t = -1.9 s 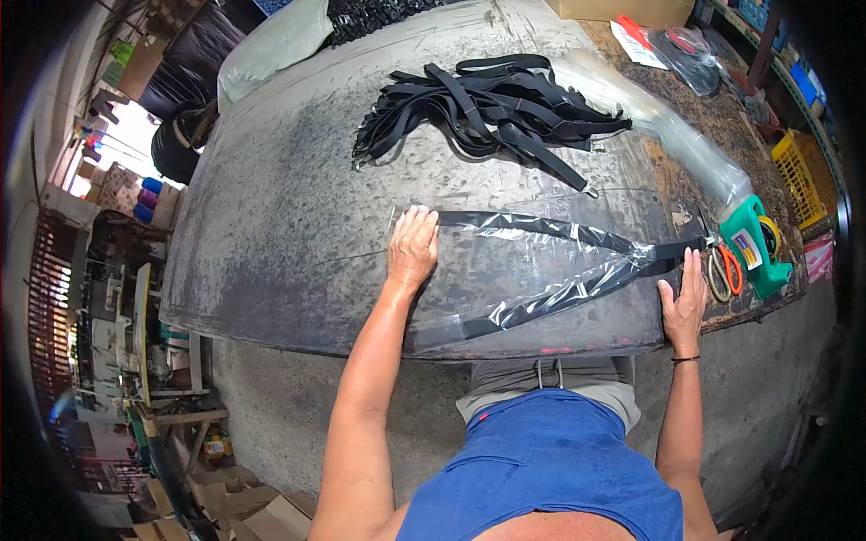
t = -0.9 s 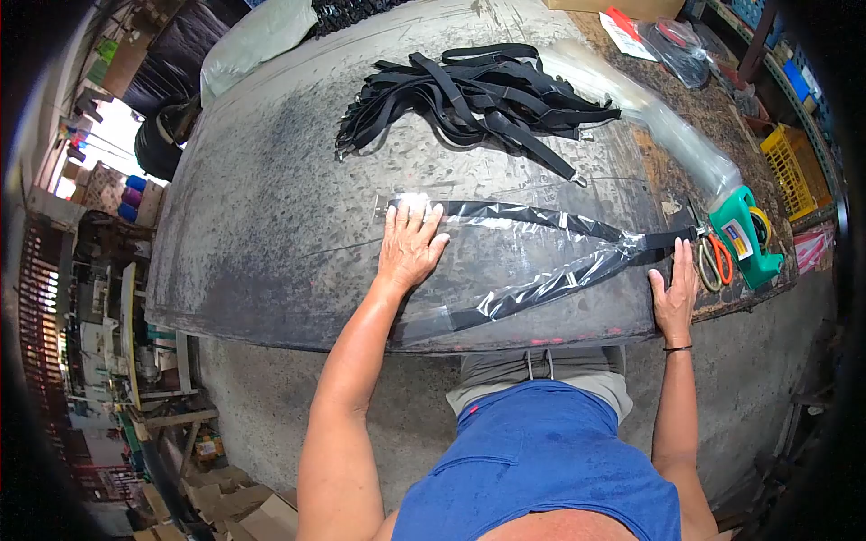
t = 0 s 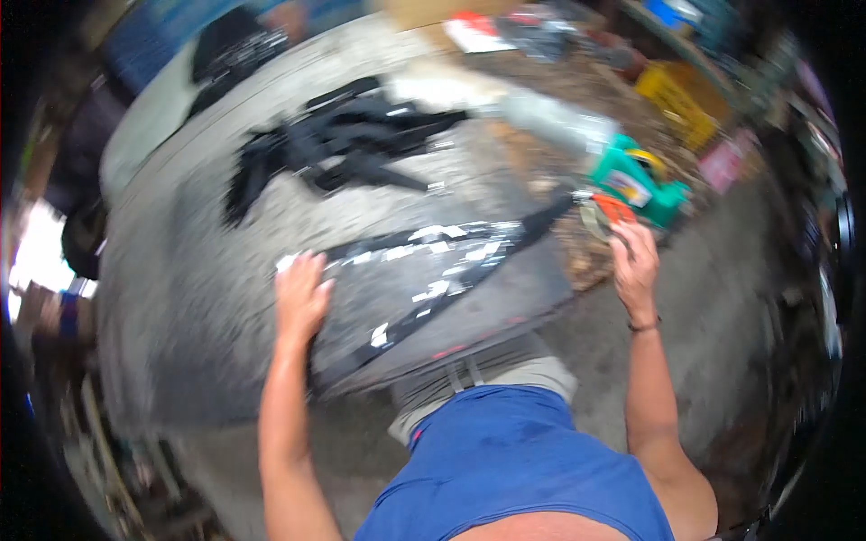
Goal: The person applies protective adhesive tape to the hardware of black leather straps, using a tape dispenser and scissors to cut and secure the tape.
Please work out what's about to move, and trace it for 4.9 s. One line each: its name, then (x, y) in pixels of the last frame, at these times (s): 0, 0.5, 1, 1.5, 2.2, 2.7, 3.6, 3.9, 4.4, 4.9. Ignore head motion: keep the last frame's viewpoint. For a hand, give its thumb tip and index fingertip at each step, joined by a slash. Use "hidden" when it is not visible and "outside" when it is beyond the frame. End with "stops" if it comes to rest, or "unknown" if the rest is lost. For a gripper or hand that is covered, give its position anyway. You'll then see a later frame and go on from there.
black Y-shaped strap in clear plastic sleeves: (467, 253) (455, 252) (450, 251) (450, 251) (449, 251) (448, 252) (452, 254) (450, 252) (466, 257) (430, 274)
right hand: (618, 238)/(619, 224) (682, 181)/(680, 180) (672, 181)/(671, 181) (684, 193)/(686, 177) (686, 200)/(683, 182) (567, 336)/(569, 330) (557, 341)/(553, 350) (547, 342)/(551, 351) (555, 333)/(556, 334) (342, 256)/(355, 254)

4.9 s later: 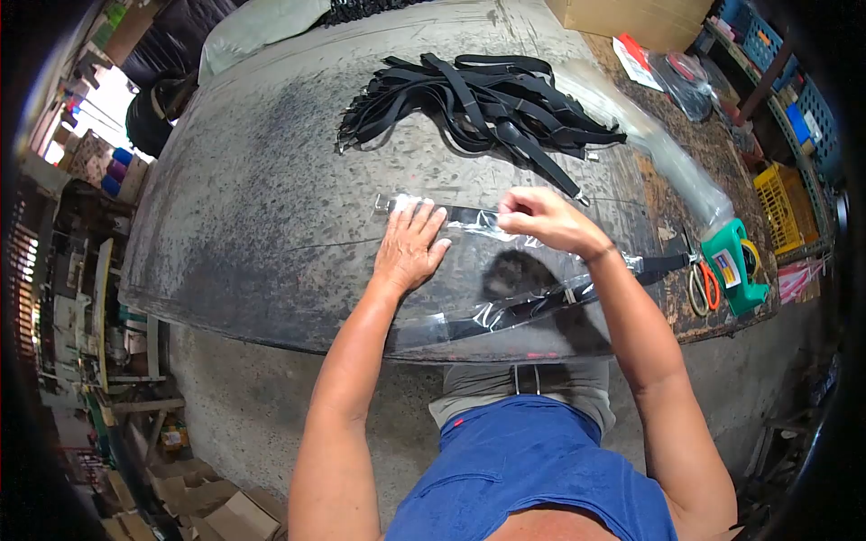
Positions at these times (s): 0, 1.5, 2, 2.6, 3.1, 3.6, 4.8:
black Y-shaped strap in clear plastic sleeves: (555, 275) hidden (560, 269) (568, 271) (585, 269) (600, 263) (606, 295)
right hand: (503, 225)/(512, 228) (453, 211)/(463, 201) (452, 252)/(453, 197) (441, 243)/(453, 184) (636, 264)/(635, 238) (667, 239)/(669, 231) (670, 182)/(659, 158)

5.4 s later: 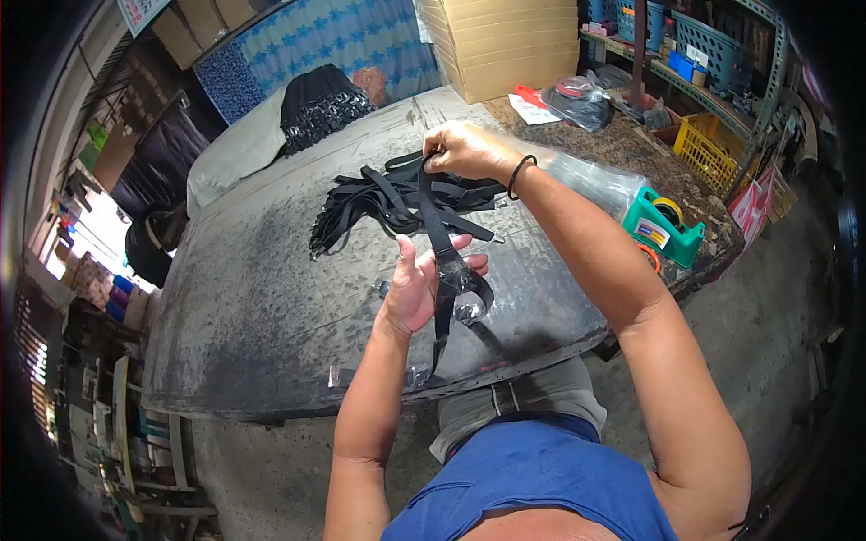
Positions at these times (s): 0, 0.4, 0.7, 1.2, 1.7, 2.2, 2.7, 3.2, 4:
black Y-shaped strap in clear plastic sleeves: (456, 280) (413, 232) (373, 121) (547, 18) (580, 52) (489, 131) (491, 105) (545, 114) (499, 97)
left hand: (394, 234)/(468, 238) (376, 182)/(445, 186) (300, 78)/(382, 81) (369, 168)/(384, 144) (456, 135)/(441, 102) (518, 63)/(527, 1) (451, 17)/(492, 13) (520, 98)/(518, 90) (519, 67)/(512, 71)
right hand: (428, 170)/(430, 157) (343, 85)/(352, 78) outside unknown

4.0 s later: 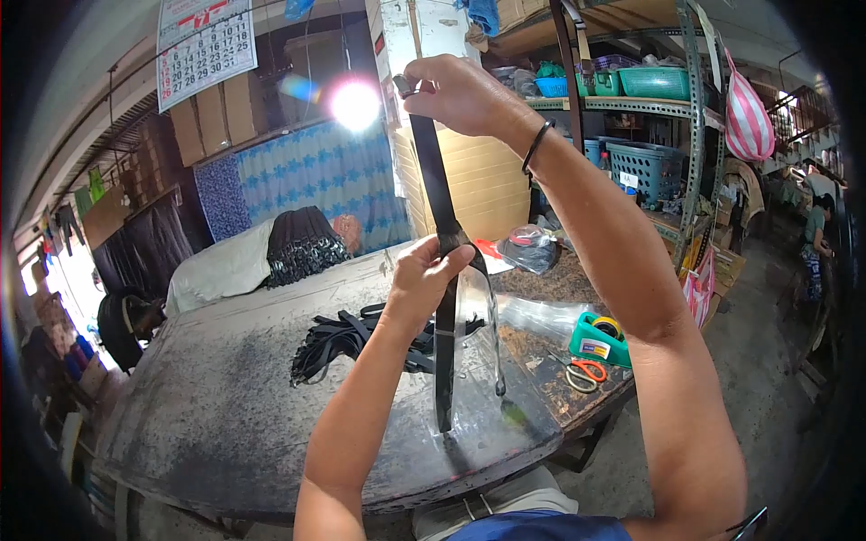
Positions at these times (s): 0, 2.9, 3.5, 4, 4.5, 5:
black Y-shaped strap in clear plastic sleeves: (456, 268) hidden (469, 262) (504, 266) (459, 332) (393, 421)

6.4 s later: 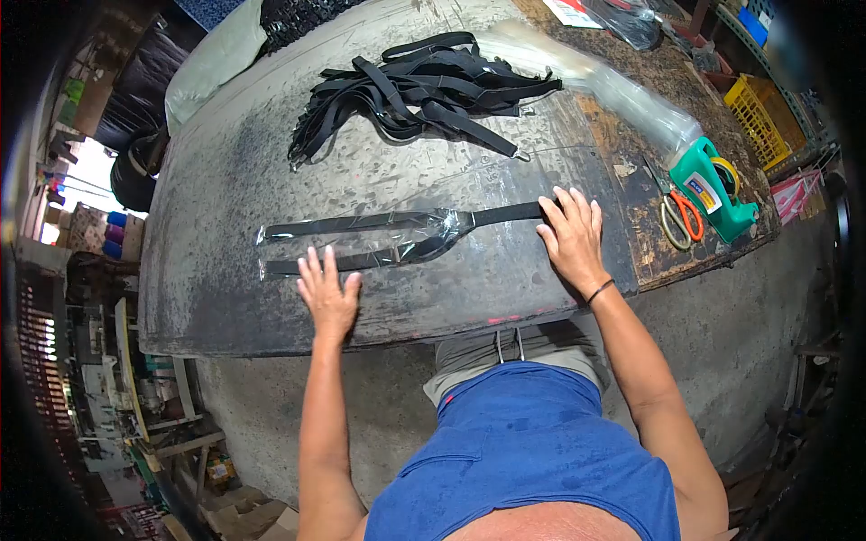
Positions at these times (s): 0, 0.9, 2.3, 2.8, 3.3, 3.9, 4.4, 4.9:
black Y-shaped strap in clear plastic sleeves: (422, 234) (409, 176) (395, 173) stops
left hand: (358, 275)/(329, 247) (314, 224)/(290, 212) (303, 232)/(278, 219) (484, 310)/(480, 269) (547, 330)/(549, 294) (659, 304)/(662, 275) (743, 313)/(747, 277) (736, 297)/(736, 274)
right hand: (543, 228)/(546, 200) (520, 159)/(519, 145) (550, 281)/(558, 251) (554, 286)/(559, 263) (554, 287)/(563, 265) (672, 337)/(670, 328) (666, 438)/(661, 439) (683, 411)/(677, 412)

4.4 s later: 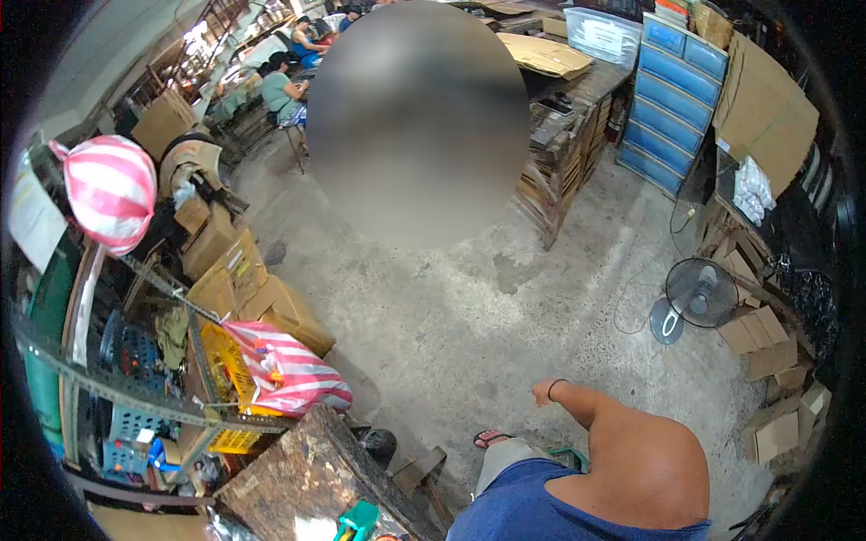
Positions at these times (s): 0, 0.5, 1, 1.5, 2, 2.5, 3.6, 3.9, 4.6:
scissors with orange and cream handles: outside outside outside outside (458, 539) (623, 473) (763, 465) (768, 483) hidden
left hand: (424, 517)/(396, 516) (416, 518)/(398, 516) outside outside (459, 537)/(459, 535) (638, 471)/(630, 471) (770, 468)/(766, 470) unknown
right hand: (535, 406)/(538, 401) (509, 427)/(512, 423) (491, 407)/(494, 406) (419, 377)/(421, 377) (435, 381)/(434, 379) (481, 468)/(479, 468) (632, 536)/(627, 537) outside outside

